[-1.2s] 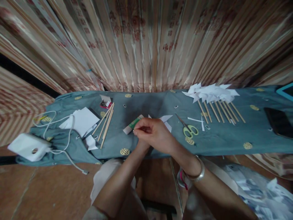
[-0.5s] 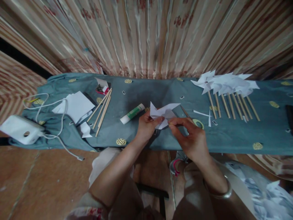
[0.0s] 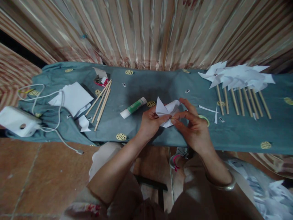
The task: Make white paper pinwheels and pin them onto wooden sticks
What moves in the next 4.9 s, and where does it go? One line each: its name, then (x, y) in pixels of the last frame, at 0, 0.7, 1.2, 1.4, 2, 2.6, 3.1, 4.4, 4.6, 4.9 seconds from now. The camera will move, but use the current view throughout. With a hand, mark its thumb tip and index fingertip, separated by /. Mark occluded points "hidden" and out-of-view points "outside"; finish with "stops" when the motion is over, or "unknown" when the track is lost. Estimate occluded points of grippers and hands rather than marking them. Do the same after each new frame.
left hand: (175, 117)/(168, 111) (175, 118)/(170, 113) (175, 118)/(169, 113) (175, 118)/(169, 112) (176, 120)/(171, 113) (175, 119)/(169, 112) (170, 113)/(167, 110) stops

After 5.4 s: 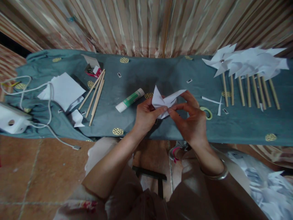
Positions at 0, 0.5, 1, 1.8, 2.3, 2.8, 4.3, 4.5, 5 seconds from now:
white paper pinwheel: (165, 104) (157, 98) (158, 97) (159, 97) (159, 98) (161, 99) (165, 107) stops
small metal thumbtack: (168, 109) (179, 115) (176, 117) (171, 121) (178, 119) hidden (171, 110) stops
left hand: (171, 107)/(165, 101) (159, 102)/(156, 94) (161, 102)/(157, 95) (160, 102)/(157, 96) (160, 102)/(157, 96) (164, 103)/(160, 97) (175, 111)/(168, 106) stops
right hand: (170, 110)/(170, 112) (196, 104)/(194, 105) (180, 115)/(176, 117) (173, 121)/(170, 122) (181, 119)/(176, 119) (179, 121)/(174, 123) (173, 112)/(172, 112) stops

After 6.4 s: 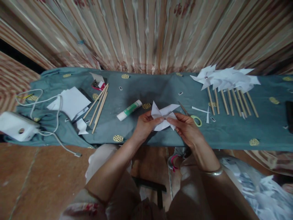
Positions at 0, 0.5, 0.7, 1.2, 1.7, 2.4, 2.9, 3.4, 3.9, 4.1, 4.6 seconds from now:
right hand: (166, 119)/(166, 116) (164, 120)/(165, 117) (163, 120)/(165, 117) (163, 121)/(164, 118) (163, 122)/(163, 119) (163, 123)/(165, 122) (163, 121)/(165, 121) (166, 120)/(165, 119) (165, 120)/(164, 119) (164, 120)/(163, 118) (160, 120)/(159, 117)

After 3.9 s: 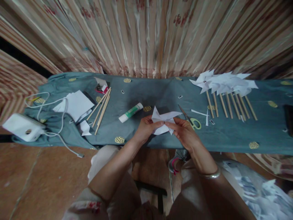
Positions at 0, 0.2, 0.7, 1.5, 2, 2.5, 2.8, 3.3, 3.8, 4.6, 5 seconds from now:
white paper pinwheel: (163, 121) (163, 121) (160, 121) (155, 119) (155, 120) (155, 120) (157, 122) (157, 120) (162, 120) (164, 120) (171, 120)
wooden stick: (103, 115) (103, 115) (103, 115) (103, 115) (103, 115) (103, 115) (103, 115) (103, 115) hidden hidden (137, 143)
left hand: (166, 123)/(164, 119) (167, 123)/(163, 119) (163, 122)/(161, 117) (157, 120)/(155, 116) (158, 121)/(155, 117) (158, 122)/(155, 117) (159, 123)/(156, 118) (148, 114)/(149, 114) (105, 109)/(107, 106) (103, 108)/(104, 107) (142, 131)/(140, 129)
right hand: (165, 122)/(164, 121) (164, 123)/(163, 121) (160, 122)/(159, 120) (156, 120)/(155, 118) (156, 121)/(155, 118) (156, 121)/(155, 120) (157, 123)/(156, 121) (159, 122)/(157, 119) (164, 122)/(162, 118) (165, 121)/(163, 120) (173, 121)/(171, 118)

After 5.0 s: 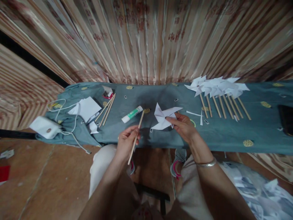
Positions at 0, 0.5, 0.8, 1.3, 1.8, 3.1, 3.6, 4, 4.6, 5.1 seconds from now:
white paper pinwheel: (165, 118) (157, 134) (156, 143) (156, 138) (156, 137) (156, 135) (156, 133) (154, 133) stops
wooden stick: (136, 137) (148, 155) (154, 147) (155, 151) (156, 152) hidden (152, 160) stops
left hand: (140, 127)/(139, 127) (151, 140)/(154, 144) (156, 147)/(156, 148) (155, 146)/(157, 153) (155, 148)/(156, 155) (156, 147)/(155, 156) (156, 146)/(157, 150) (157, 148)/(156, 147) (158, 149)/(156, 146) (157, 147)/(156, 145)
right hand: (165, 118)/(165, 117) (160, 134)/(160, 133) (160, 142)/(158, 142) (162, 139)/(158, 135) (163, 139)/(157, 133) (159, 135)/(158, 135) (157, 133)/(157, 133) (157, 133)/(160, 135) stops

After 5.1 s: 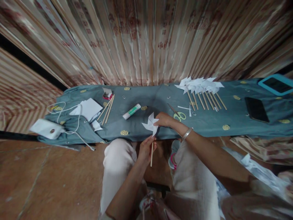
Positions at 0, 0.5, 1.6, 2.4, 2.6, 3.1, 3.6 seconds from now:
white paper pinwheel: (152, 124) (156, 113) (165, 94) stops
wooden stick: (152, 149) (154, 135) (159, 114) stops
left hand: (155, 137)/(154, 136) (158, 131)/(156, 131) (163, 111)/(162, 111) stops
right hand: (154, 125)/(157, 125) (156, 113)/(158, 115) (164, 94)/(166, 97) (167, 92)/(167, 96) (168, 92)/(168, 96) (167, 93)/(167, 96) (165, 94)/(167, 96)

